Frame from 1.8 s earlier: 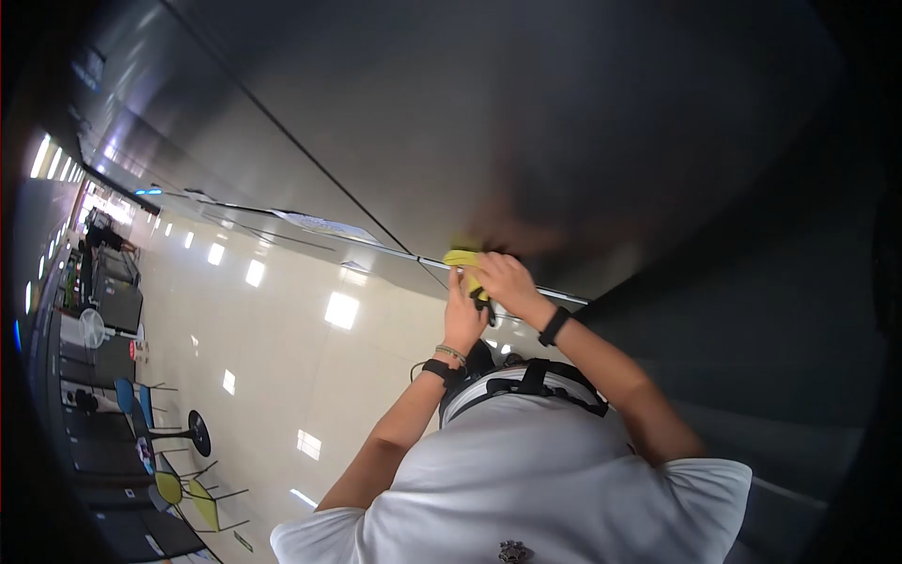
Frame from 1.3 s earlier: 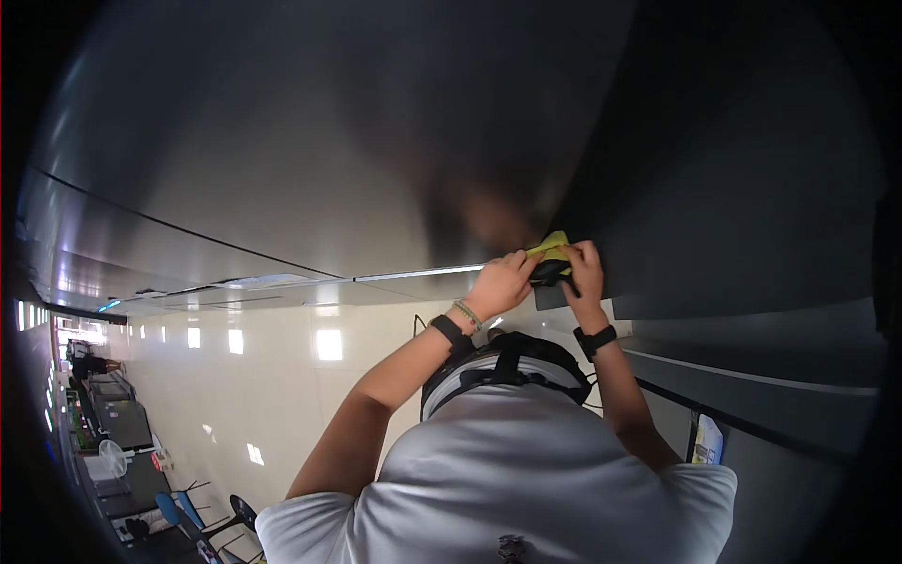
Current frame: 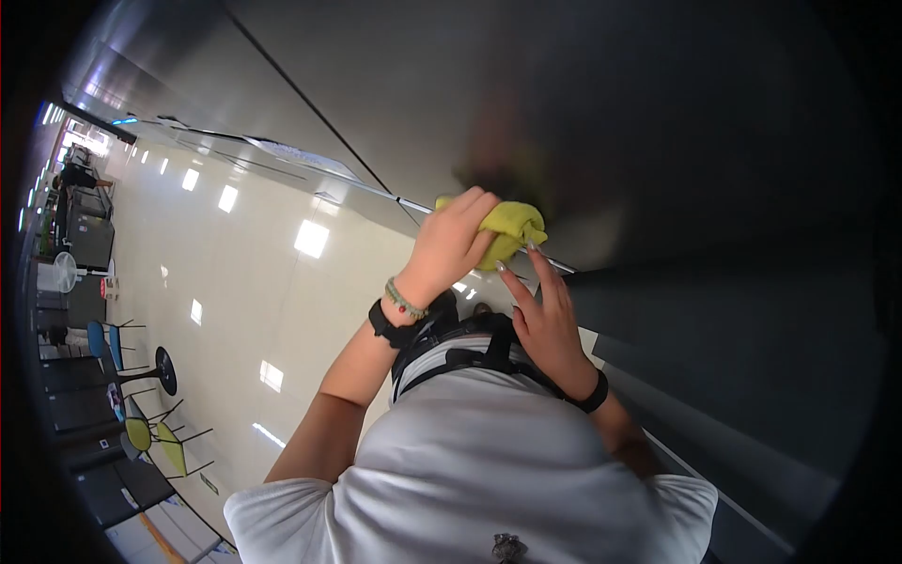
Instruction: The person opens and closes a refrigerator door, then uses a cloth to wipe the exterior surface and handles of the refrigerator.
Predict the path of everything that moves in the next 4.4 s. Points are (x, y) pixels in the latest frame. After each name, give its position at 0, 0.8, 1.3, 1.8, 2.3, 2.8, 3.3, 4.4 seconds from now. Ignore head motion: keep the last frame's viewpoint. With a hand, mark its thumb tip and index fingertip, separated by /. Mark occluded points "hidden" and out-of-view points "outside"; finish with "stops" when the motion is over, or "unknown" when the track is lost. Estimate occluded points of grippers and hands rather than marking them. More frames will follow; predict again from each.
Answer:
yellow and gray cleaning cloth: (507, 226) (286, 121) (195, 102) (215, 100) (245, 135) (235, 97) (285, 151) (187, 85)
left hand: (489, 230)/(496, 205) (248, 139)/(226, 122) (194, 121)/(200, 113) (211, 126)/(219, 100) (221, 125)/(242, 128) (210, 92)/(221, 89) (270, 142)/(281, 154) (177, 91)/(176, 85)
right hand: (528, 303)/(509, 268) (327, 128)/(323, 118) (196, 105)/(201, 99) (217, 104)/(228, 86) (257, 144)/(261, 133) (249, 119)/(262, 103) (285, 161)/(292, 153) (196, 90)/(202, 83)

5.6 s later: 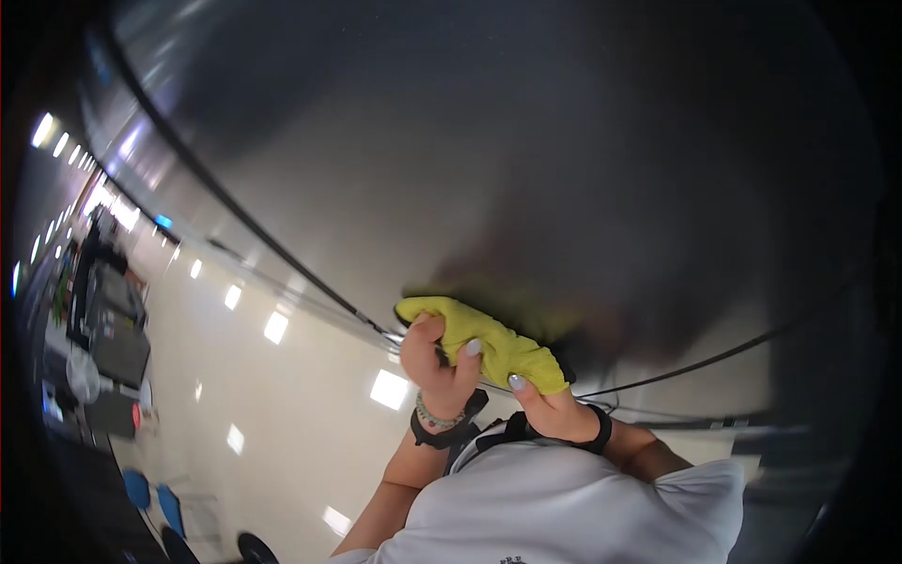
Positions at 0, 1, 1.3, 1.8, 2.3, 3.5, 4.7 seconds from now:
yellow and gray cleaning cloth: (488, 344) (344, 287) (360, 303) (369, 309) (381, 310) (404, 324) (421, 340)
left hand: (479, 337)/(447, 327) (313, 276)/(312, 266) (335, 298)/(333, 286) (350, 299)/(347, 298) (365, 311)/(361, 297) (378, 320)/(371, 311) (402, 345)/(402, 333)
right hand: (513, 380)/(496, 358) (342, 292)/(346, 282) (363, 302)/(366, 296) (371, 307)/(377, 299) (386, 309)/(392, 304) (417, 343)/(421, 329) (419, 354)/(426, 340)

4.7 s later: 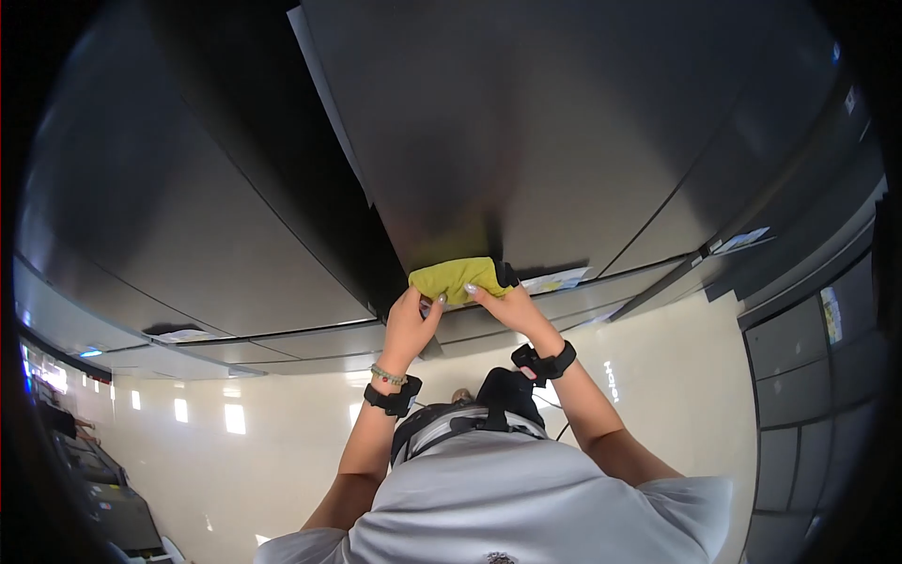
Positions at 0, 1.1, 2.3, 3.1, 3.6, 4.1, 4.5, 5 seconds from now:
yellow and gray cleaning cloth: (459, 279) (474, 282) (627, 258) (637, 247) (652, 243) (610, 281) (663, 234) (646, 246)
left hand: (440, 299)/(433, 288) (455, 292)/(449, 290) (620, 264)/(609, 271) (623, 250)/(618, 243) (637, 261)/(627, 246) (599, 292)/(590, 285) (645, 255)/(636, 236) (636, 256)/(625, 248)
right hand: (471, 288)/(467, 274) (486, 281)/(483, 274) (638, 248)/(632, 249) (643, 243)/(637, 240) (665, 237)/(659, 234) (616, 277)/(610, 275) (677, 231)/(669, 225) (650, 243)/(644, 242)

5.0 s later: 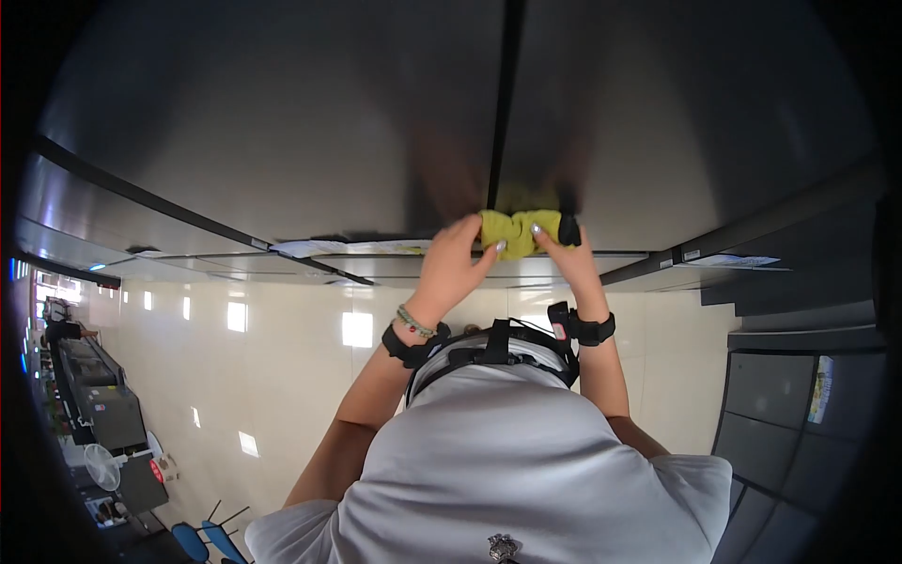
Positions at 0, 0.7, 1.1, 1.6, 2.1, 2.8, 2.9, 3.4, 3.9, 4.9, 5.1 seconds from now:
yellow and gray cleaning cloth: (524, 231) (580, 201) (558, 270) (599, 197) (586, 237) (527, 227) (492, 217) (515, 166) (771, 193) (685, 203) (712, 218)
left hand: (493, 243)/(482, 227) (543, 220)/(540, 187) (510, 290)/(514, 277) (560, 242)/(567, 209) (554, 257)/(559, 234) (486, 238)/(488, 228) (454, 233)/(453, 224) (524, 229)/(512, 184) (744, 224)/(767, 203) (679, 239)/(678, 220) (703, 246)/(711, 229)
right hand: (534, 228)/(533, 223) (604, 191)/(597, 180) (560, 272)/(564, 269) (638, 206)/(643, 190) (607, 237)/(611, 231) (558, 227)/(568, 230) (522, 215)/(541, 219) (574, 166)/(598, 181) (771, 233)/(786, 238) (690, 232)/(694, 223) (705, 241)/(719, 224)

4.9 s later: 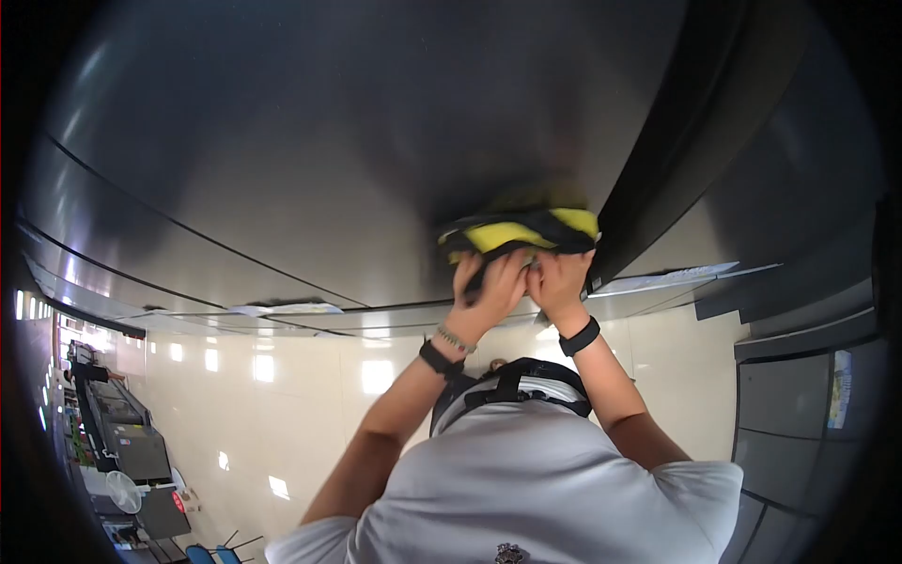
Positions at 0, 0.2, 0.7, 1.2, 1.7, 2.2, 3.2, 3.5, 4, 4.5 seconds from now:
yellow and gray cleaning cloth: (519, 234) (561, 242) (488, 265) (354, 283) (420, 273) (540, 260) (518, 288) (534, 253) (531, 299) (488, 267)
left hand: (521, 275)/(513, 255) (551, 279)/(556, 257) (478, 299)/(479, 285) (387, 294)/(363, 282) (437, 296)/(421, 276) (530, 288)/(530, 283) (505, 323)/(504, 315) (509, 284)/(501, 258) (517, 313)/(511, 316) (460, 274)/(457, 280)
right hand: (529, 266)/(531, 254) (561, 271)/(573, 247) (506, 303)/(509, 281) (380, 300)/(366, 289) (471, 301)/(448, 289) (580, 267)/(577, 268) (556, 270)/(561, 286) (568, 245)/(579, 273) (539, 295)/(552, 309) (501, 265)/(519, 280)

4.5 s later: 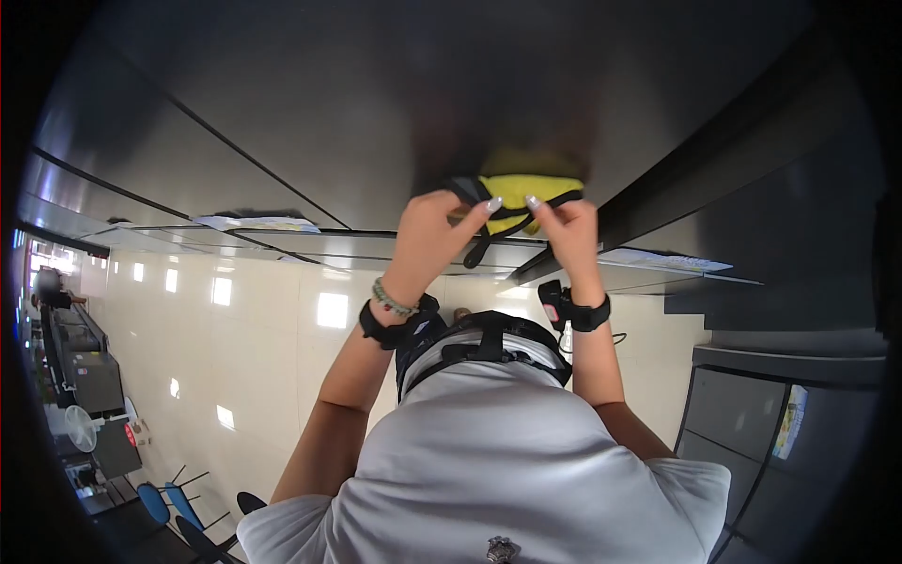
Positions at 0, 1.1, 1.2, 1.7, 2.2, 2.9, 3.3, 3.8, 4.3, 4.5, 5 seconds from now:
yellow and gray cleaning cloth: (516, 200) (456, 213) (456, 205) (562, 157) (443, 143) (277, 175) (235, 113) (376, 200) (478, 83) (562, 143) (545, 213)
left hand: (489, 200)/(479, 207) (432, 221)/(426, 225) (431, 210)/(425, 213) (521, 146)/(506, 142) (381, 141)/(371, 141) (253, 173)/(257, 182) (208, 125)/(207, 128) (351, 202)/(348, 206) (433, 117)/(426, 94) (528, 169)/(520, 149) (517, 226)/(504, 226)
right hand: (529, 202)/(541, 223) (472, 224)/(493, 233) (478, 220)/(493, 224) (585, 182)/(582, 182) (489, 159)/(514, 169) (281, 176)/(296, 181) (250, 95)/(270, 133) (392, 195)/(408, 219) (537, 63)/(540, 128) (609, 133)/(606, 178) (569, 215)/(572, 236)

